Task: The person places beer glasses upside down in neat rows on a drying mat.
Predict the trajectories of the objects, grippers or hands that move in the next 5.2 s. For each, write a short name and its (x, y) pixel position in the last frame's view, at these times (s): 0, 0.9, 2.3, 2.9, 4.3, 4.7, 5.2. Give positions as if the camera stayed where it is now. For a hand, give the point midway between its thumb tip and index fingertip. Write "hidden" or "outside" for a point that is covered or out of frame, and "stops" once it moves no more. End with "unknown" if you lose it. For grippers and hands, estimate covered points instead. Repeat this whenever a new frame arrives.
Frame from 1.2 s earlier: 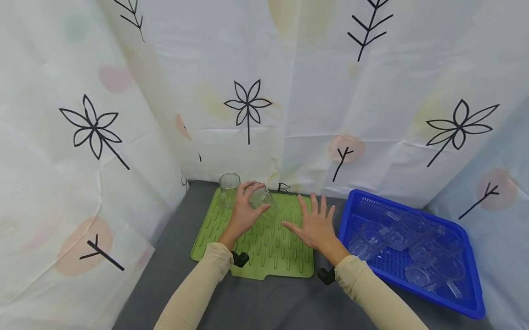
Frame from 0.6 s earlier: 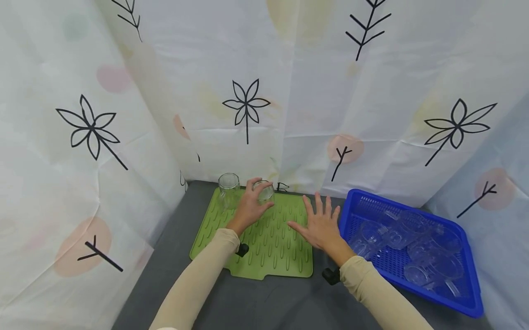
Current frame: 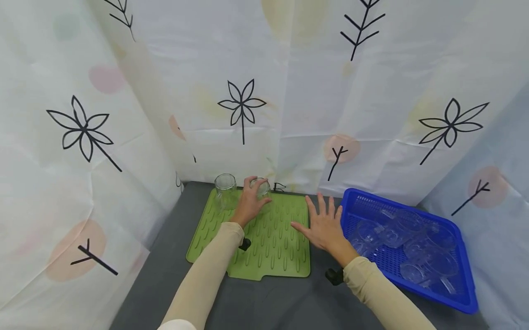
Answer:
left hand: (268, 190) (265, 187) (234, 201) (217, 217) unknown

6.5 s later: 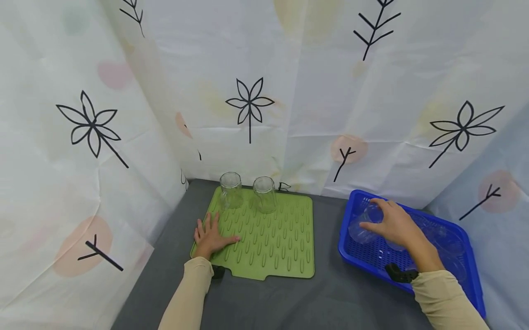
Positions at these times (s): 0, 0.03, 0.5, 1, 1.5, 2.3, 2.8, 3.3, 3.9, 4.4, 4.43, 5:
clear glass beer mug: (365, 225) (365, 224) (366, 217) (355, 211) (338, 212) (319, 209) (311, 207) (303, 206) (300, 206) (293, 208) (293, 208) (288, 208)
right hand: (364, 213) (364, 213) (365, 207) (361, 203) (346, 203) (329, 202) (321, 202) (313, 200) (309, 201) (302, 202) stops

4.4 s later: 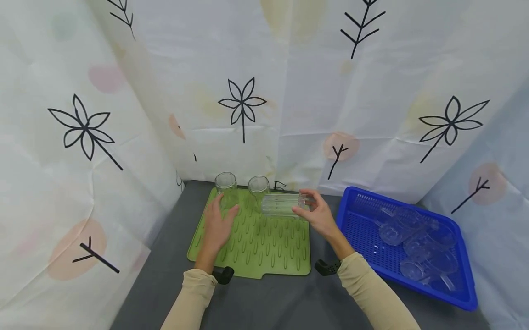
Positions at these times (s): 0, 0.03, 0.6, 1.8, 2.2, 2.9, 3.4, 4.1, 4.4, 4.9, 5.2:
clear glass beer mug: (287, 205) (287, 205) (282, 206) (274, 212) (275, 213) (281, 212) (284, 215) (290, 198) stops
left hand: (228, 200) (230, 199) (254, 195) (259, 199) (266, 200) (280, 204) (288, 212) (300, 197) (302, 195) (302, 192) (302, 190)
right hand: (296, 200) (296, 200) (294, 202) (283, 209) (285, 214) (307, 211) (311, 211) (317, 212) (319, 211) unknown

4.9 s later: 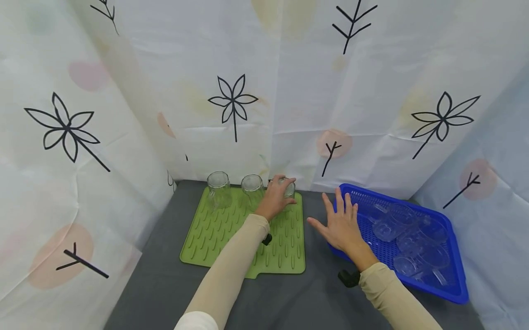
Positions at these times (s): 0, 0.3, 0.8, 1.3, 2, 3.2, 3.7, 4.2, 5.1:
left hand: (295, 191) (296, 189) (294, 190) (295, 189) (281, 196) (237, 218) (224, 221) (212, 223) unknown

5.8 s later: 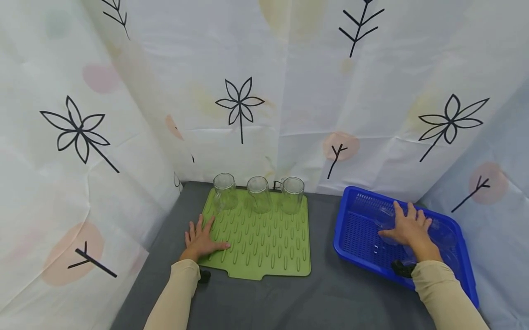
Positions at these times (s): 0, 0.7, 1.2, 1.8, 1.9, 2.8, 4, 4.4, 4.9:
clear glass beer mug: (394, 231) (394, 231) (391, 229) (386, 228) (384, 229) (378, 229) (371, 225) (367, 216) (352, 207)
right hand: (391, 219) (389, 220) (391, 219) (384, 220) (381, 220) (376, 221) (373, 218) (370, 208) (359, 197)

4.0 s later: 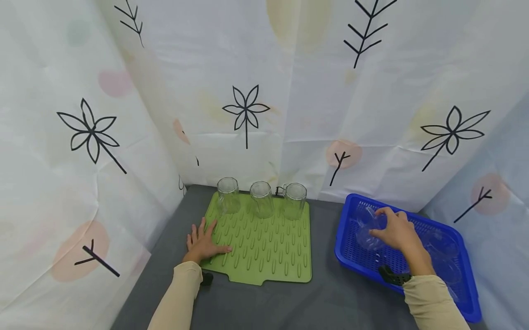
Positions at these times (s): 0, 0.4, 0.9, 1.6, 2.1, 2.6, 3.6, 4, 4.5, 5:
clear glass beer mug: (373, 231) (369, 221) (354, 213) (332, 213) (316, 218) (302, 221) (280, 227) (271, 231) (259, 237) (247, 241)
right hand: (375, 224) (372, 214) (361, 203) (343, 206) (326, 211) (312, 215) (288, 223) (279, 227) (266, 232) (254, 235)

